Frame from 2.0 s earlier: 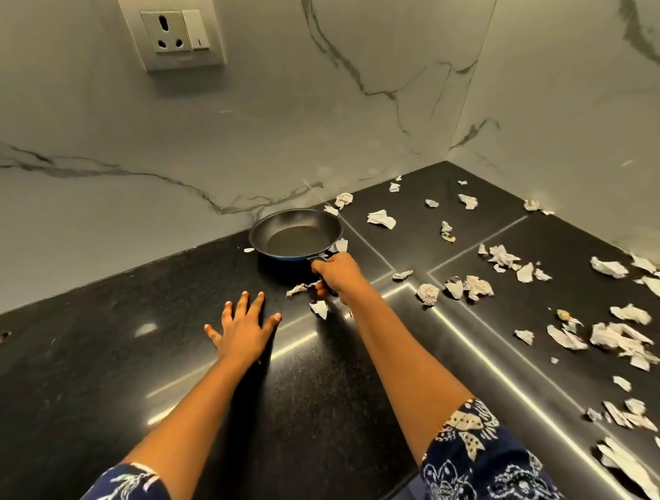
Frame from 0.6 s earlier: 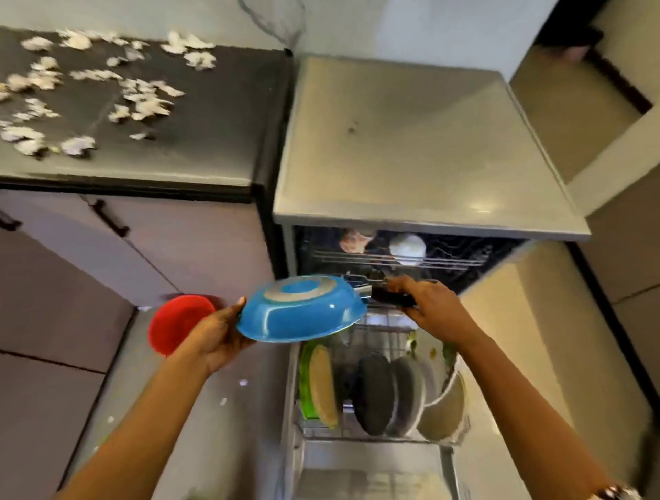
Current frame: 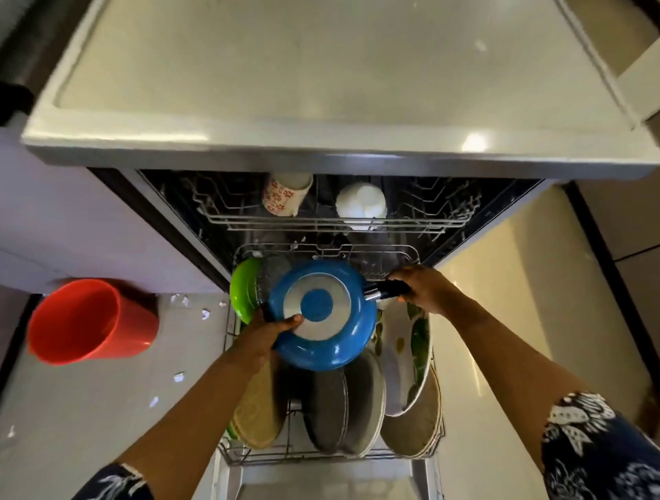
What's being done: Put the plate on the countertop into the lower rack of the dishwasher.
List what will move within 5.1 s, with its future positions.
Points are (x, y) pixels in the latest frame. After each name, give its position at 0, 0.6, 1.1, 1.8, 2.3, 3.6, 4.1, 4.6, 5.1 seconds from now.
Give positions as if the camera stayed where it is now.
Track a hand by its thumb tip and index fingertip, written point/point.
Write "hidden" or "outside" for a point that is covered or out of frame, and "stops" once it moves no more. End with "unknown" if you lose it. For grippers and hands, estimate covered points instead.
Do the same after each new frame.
blue frying pan: (320, 312) (337, 296) (339, 301) (338, 306) (338, 305) (337, 342) stops
wire dishwasher rack with plates: (330, 361) (330, 361) (330, 361) (330, 361) (330, 361) (330, 361) (330, 347) (328, 304) (328, 278)
left hand: (305, 318)/(295, 304) (331, 298)/(311, 295) (330, 310)/(309, 307) (333, 315)/(302, 308) (331, 313)/(301, 308) (255, 468)/(263, 470) (260, 447)/(268, 442) (262, 376)/(278, 369) (264, 324)/(279, 324)
right hand: (399, 294)/(385, 272) (395, 273)/(380, 260) (391, 273)/(379, 265) (375, 276)/(371, 265) (371, 278)/(370, 268) (383, 486)/(379, 474) (383, 449)/(380, 435) (381, 382)/(378, 374) (379, 334)/(374, 326)

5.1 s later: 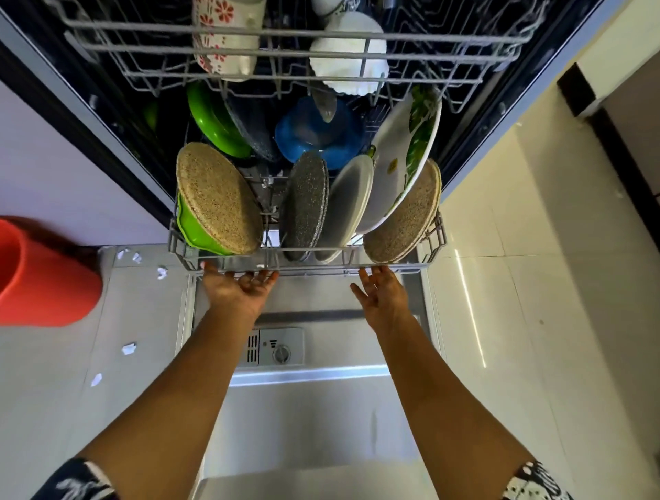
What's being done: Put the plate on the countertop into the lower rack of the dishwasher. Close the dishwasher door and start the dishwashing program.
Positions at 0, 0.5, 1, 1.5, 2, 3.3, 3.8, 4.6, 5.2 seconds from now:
wire dishwasher rack with plates: (307, 191) (307, 163) (308, 157) (301, 184) hidden hidden hidden hidden hidden
steel dishwasher door: (312, 387) (312, 387) (312, 387) (312, 387) (317, 310) (327, 152) (319, 135) (313, 121) (284, 101)
left hand: (217, 258)/(244, 263) (219, 181)/(244, 198) (244, 185)/(253, 194) outside/(244, 487) outside unknown
right hand: (381, 269)/(374, 262) (371, 204)/(360, 202) (366, 206)/(357, 204) (378, 491)/(368, 487) outside outside outside outside unknown

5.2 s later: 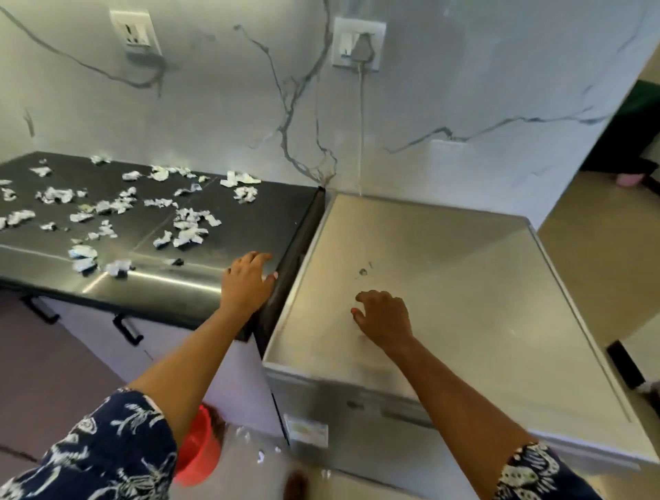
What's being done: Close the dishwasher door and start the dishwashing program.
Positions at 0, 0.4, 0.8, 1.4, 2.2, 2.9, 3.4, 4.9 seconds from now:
left hand: (274, 274)/(269, 257) (276, 128)/(268, 100) (316, 87)/(301, 50) (313, 91)/(301, 49) (316, 367)/(310, 354) (293, 387)/(294, 360) (282, 385)/(280, 362) (278, 386)/(265, 366)
right hand: (353, 307)/(358, 299) (323, 143)/(330, 136) (329, 93)/(339, 65) (336, 79)/(341, 72) (377, 387)/(379, 372) (380, 386)/(384, 367) (370, 395)/(380, 371) (360, 425)/(362, 408)

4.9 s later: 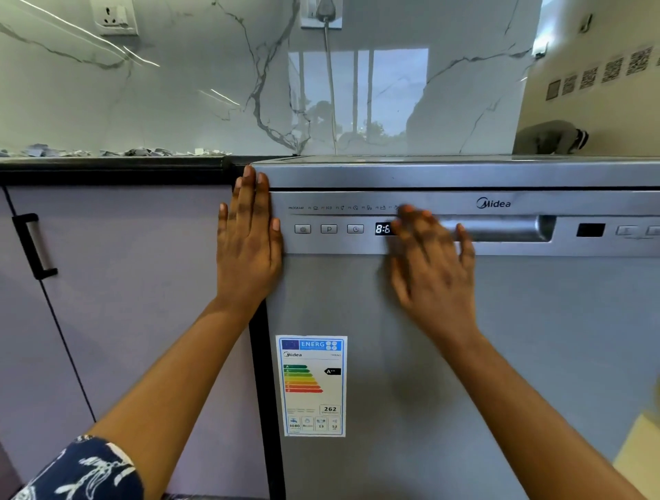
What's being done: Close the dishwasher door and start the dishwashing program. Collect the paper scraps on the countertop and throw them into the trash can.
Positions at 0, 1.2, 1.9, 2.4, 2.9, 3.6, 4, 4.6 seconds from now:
bunch of white paper scraps: (93, 152) (93, 152) (93, 152) (93, 152) (93, 152) (93, 152) (128, 206) (140, 236)
left hand: (273, 219)/(255, 177) (325, 202)/(308, 160) (339, 184)/(309, 163) (333, 189)/(311, 166) (306, 168)/(309, 155) (37, 152)/outside (61, 121)/(53, 126) (83, 128)/(82, 144)
right hand: (400, 252)/(399, 214) (431, 210)/(452, 163) (426, 182)/(446, 159) (422, 169)/(440, 168) (412, 150)/(417, 154) (95, 153)/(145, 150) (127, 126)/(143, 132) (189, 141)/(204, 142)

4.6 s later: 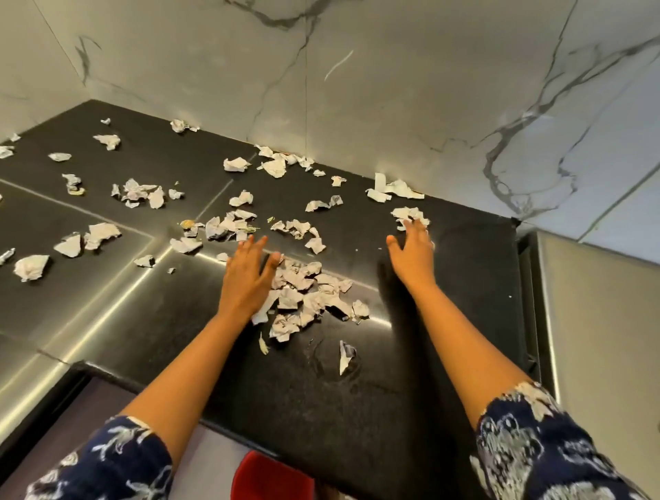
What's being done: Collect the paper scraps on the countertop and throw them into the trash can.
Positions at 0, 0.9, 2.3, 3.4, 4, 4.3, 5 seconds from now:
bunch of white paper scraps: (301, 287) (303, 277) (303, 271) (295, 267) (303, 244) (293, 250) (235, 234)
left hand: (279, 252)/(264, 235) (275, 224)/(275, 214) (187, 160)/(186, 163) (135, 206)/(141, 199) outside outside outside
right hand: (391, 235)/(405, 220) (333, 208)/(330, 198) (247, 148)/(249, 147) (232, 184)/(226, 189) (96, 278)/(90, 256) (122, 253)/(137, 228) (31, 257)/(52, 233)

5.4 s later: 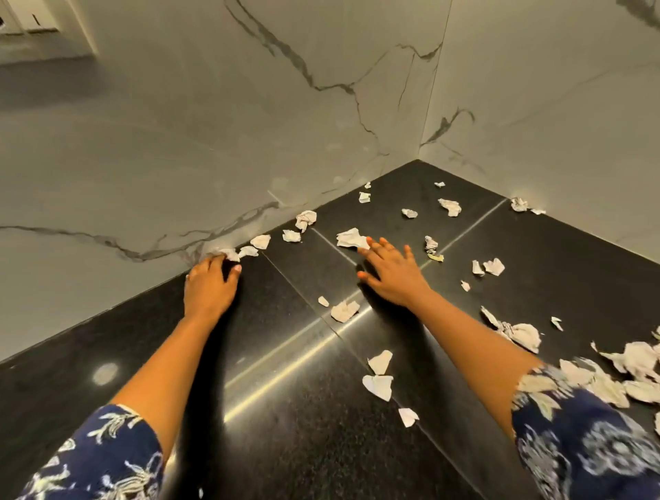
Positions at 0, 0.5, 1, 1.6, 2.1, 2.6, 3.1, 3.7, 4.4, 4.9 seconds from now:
bunch of white paper scraps: (495, 330) (400, 295) (391, 302) (425, 314) (443, 321) (448, 311) (454, 298) (457, 308) (474, 317) (500, 333)
left hand: (237, 268)/(224, 257) (276, 231)/(270, 218) (324, 260)/(331, 250) (371, 279)/(349, 262) (408, 224)/(396, 213) (434, 198)/(431, 203) (388, 198)/(379, 187) (415, 215)/(407, 210) (407, 258)/(395, 252) (452, 328)/(400, 308)
right hand: (361, 272)/(361, 247) (343, 227)/(335, 217) (365, 238)/(360, 241) (412, 253)/(402, 258) (427, 218)/(415, 223) (437, 189)/(436, 179) (484, 216)/(471, 233) (501, 230)/(481, 222) (527, 216)/(504, 221) (545, 271)/(519, 279)

